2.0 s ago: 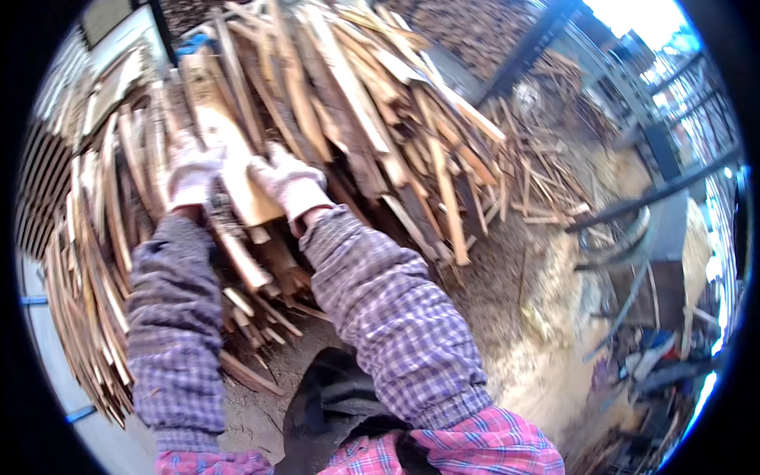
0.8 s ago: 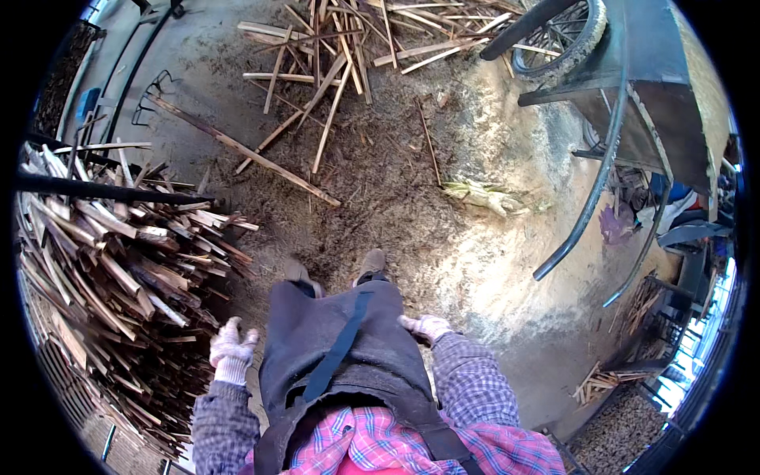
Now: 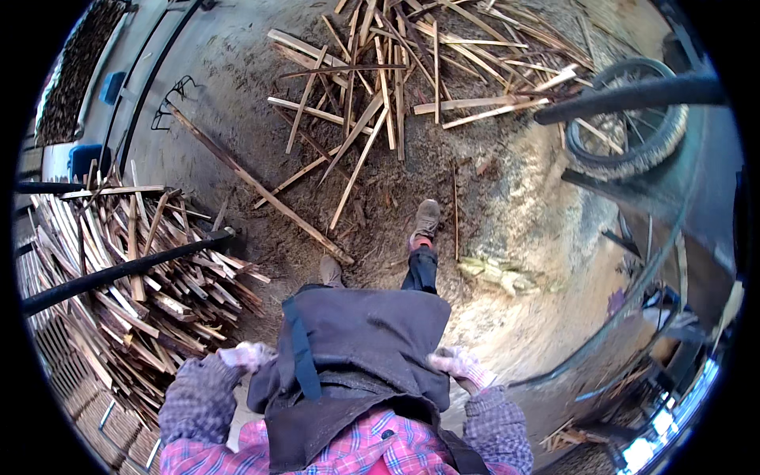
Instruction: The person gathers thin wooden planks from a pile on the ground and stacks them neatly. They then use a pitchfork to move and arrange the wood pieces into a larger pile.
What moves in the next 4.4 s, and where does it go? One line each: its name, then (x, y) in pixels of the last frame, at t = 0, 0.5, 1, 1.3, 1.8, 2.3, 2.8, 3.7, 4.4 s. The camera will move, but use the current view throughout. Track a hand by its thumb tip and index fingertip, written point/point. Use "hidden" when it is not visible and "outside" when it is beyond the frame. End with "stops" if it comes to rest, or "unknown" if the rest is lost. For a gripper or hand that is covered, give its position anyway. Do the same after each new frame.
bundle of thin wooden planks: (357, 154) (357, 154) (357, 154) (379, 134) (327, 184) (308, 121) (311, 148) (307, 181) (325, 157)
thin reddish-brown wood strip: (456, 211) (456, 211) (456, 211) (459, 143) (379, 96) hidden hidden hidden hidden
left hand: (279, 363)/(285, 357) (331, 282)/(319, 278) (374, 182)/(362, 153) (359, 179)/(350, 165) (304, 230)/(301, 217) (320, 131)/(303, 129) (316, 158)/(303, 148) (306, 174)/(309, 170) (332, 155)/(333, 158)
right hand: (429, 361)/(430, 358) (498, 287)/(495, 292) (440, 226)/(441, 225) (452, 170)/(452, 167) (351, 83)/(371, 70) (351, 135)/(368, 107) (363, 146)/(380, 123) (345, 128)/(349, 117) (336, 162)/(343, 144)

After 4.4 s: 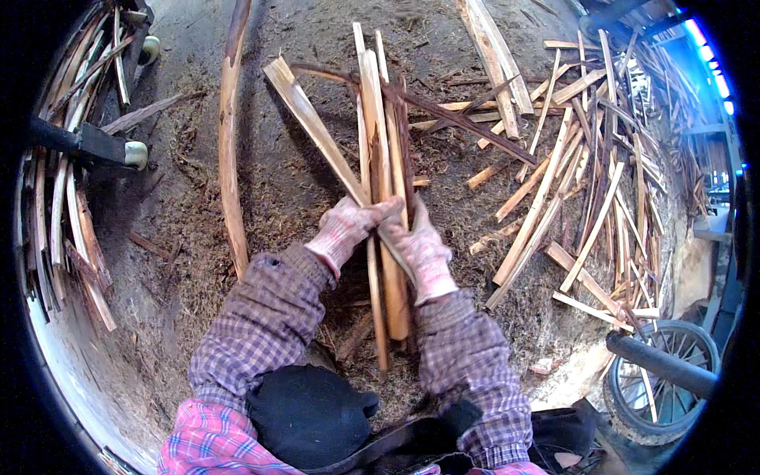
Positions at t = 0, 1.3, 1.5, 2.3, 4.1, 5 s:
bundle of thin wooden planks: (378, 190) (398, 172) (389, 168) (388, 194) (389, 208) (400, 198)
pair of wide pale planks: (493, 59) (493, 59) (492, 48) (491, 159) (414, 195) (426, 182)
handful of long tan wood strips: (534, 208) (534, 208) (534, 208) (534, 208) (534, 208) (561, 201)
left hand: (400, 202)/(387, 204) (393, 222)/(375, 207) (389, 222)/(373, 210) (402, 214)/(386, 196) (389, 213)/(370, 205) (396, 212)/(379, 198)
right hand: (387, 214)/(415, 194) (491, 116)/(533, 95) (492, 113)/(524, 96) (477, 251)/(486, 233) (489, 192)/(538, 183) (552, 227)/(564, 232)

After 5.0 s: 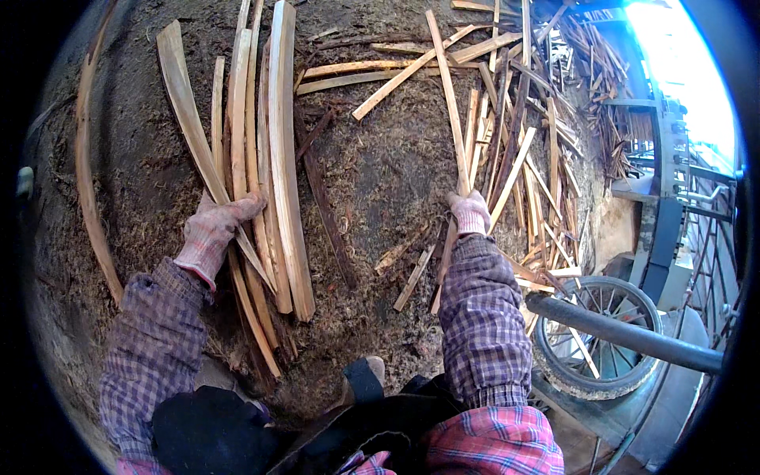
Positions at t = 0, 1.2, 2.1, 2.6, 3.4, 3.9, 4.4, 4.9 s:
bundle of thin wooden planks: (249, 184) (250, 207) (236, 203) (256, 204) (261, 204) (262, 205) (240, 206) (258, 201)
pair of wide pale planks: (283, 160) (266, 127) (238, 112) (259, 121) (268, 123) (269, 122) (229, 116) (247, 104)
handful of long tan wood strips: (460, 166) (301, 233) (268, 230) (294, 236) (305, 239) (302, 234) hidden hidden
handful of short pale wood slats: (511, 184) (511, 184) (493, 233) (486, 264) (484, 266) (356, 200) (304, 190) (322, 178)
left hand: (257, 198)/(243, 182) (221, 184)/(238, 174) (207, 183)/(212, 178) (224, 179)/(232, 172) (226, 179)/(237, 169) (228, 183)/(241, 164) (208, 185)/(205, 184) (222, 180)/(222, 169)
right hand: (450, 194)/(466, 198) (414, 214)/(431, 230) (477, 217)/(505, 243) (460, 253)/(467, 264) (461, 252)/(460, 266) (292, 247)/(353, 204) (468, 185)/(498, 196) (387, 224)/(389, 228)

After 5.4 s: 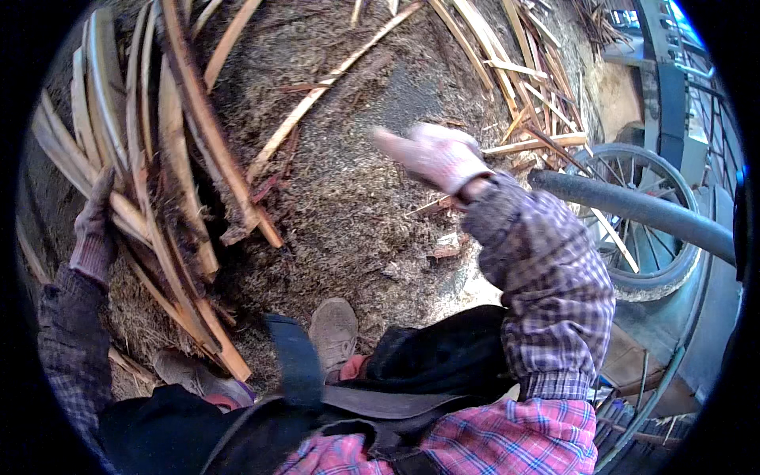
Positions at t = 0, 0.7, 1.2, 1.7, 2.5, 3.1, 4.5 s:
bundle of thin wooden planks: (154, 184) (128, 169) (113, 170) (163, 173) (191, 171) (223, 164) (172, 177)
pair of wide pale planks: (109, 101) (87, 95) (80, 87) (107, 106) (129, 112) (135, 106) hidden
handful of brown wood sticks: (433, 205) (489, 231) (533, 130) (515, 123) (512, 160) (304, 136) (181, 147)
handful of light wood slats: hidden hidden hidden (526, 73) (526, 73) (526, 73) (485, 54)
left hand: (99, 179)/(111, 172) (76, 200)/(86, 180) (72, 201)/(81, 188) (115, 193)/(123, 192) (146, 200)/(152, 196) (157, 183)/(162, 176) (126, 228)/(135, 214)
right hand: (379, 136)/(412, 165) (467, 237)/(464, 238) (524, 119)/(524, 133) (496, 117)/(497, 128) (507, 149)/(500, 155) (295, 203)/(323, 164) (483, 76)/(500, 81)

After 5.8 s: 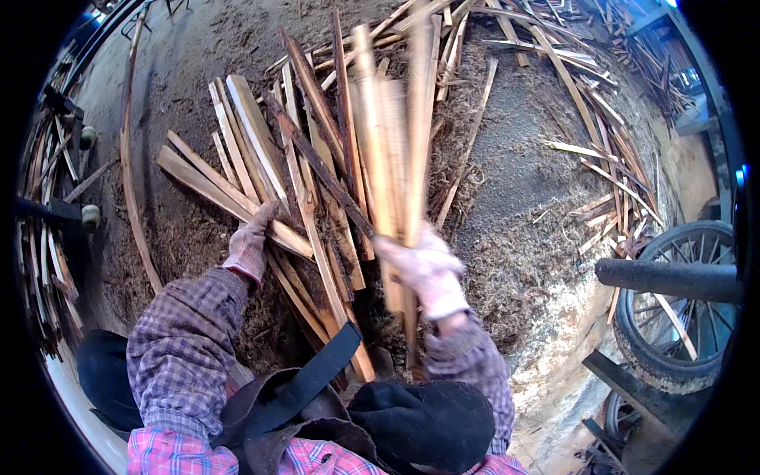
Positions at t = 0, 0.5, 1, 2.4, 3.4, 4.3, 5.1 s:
bundle of thin wooden planks: (303, 208) (310, 222) (311, 214) (324, 199) (307, 202) (325, 213) (328, 205)
handful of light wood slats: (398, 178) (367, 173) (367, 173) hidden hidden hidden hidden
left hand: (267, 205)/(271, 205) (261, 219)/(265, 215) (258, 217)/(267, 210) (313, 245)/(263, 192) (241, 232)/(259, 223) (274, 226)/(284, 229) (271, 221)/(290, 214)
right hand: (386, 240)/(408, 230) (427, 148)/(484, 142) (434, 160)/(481, 143) (387, 214)/(434, 179) (368, 186)/(398, 187) (401, 174)/(404, 178) (384, 208)/(387, 210)

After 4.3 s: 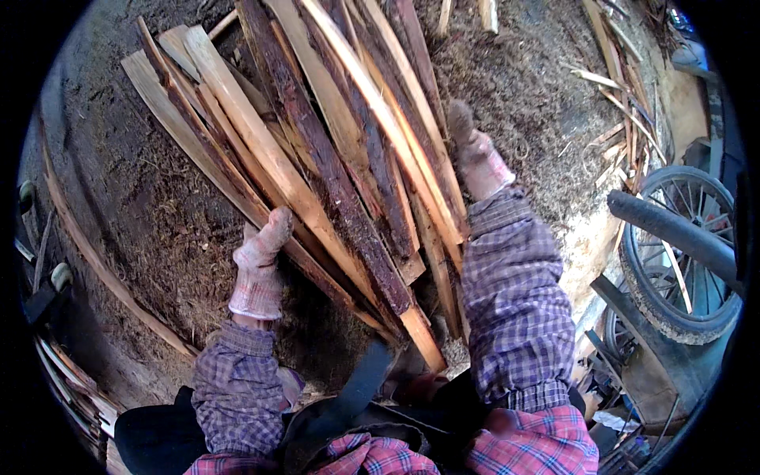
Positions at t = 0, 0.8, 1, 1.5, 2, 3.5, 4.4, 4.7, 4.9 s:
bundle of thin wooden planks: (332, 178) (332, 163) (318, 158) (278, 170) (299, 177) (297, 231) (163, 414) hidden hidden
left hand: (270, 212)/(281, 206) (265, 208)/(282, 185) (241, 218)/(267, 190) (203, 219)/(227, 194) (221, 240)/(239, 207) (228, 284)/(248, 257) (186, 447)/(188, 404) unknown
right hand: (433, 117)/(422, 112) (406, 156)/(399, 150) (402, 160)/(387, 153) (341, 162)/(329, 151) (361, 176)/(330, 164) (350, 207)/(333, 189) (365, 383)/(306, 345) unknown

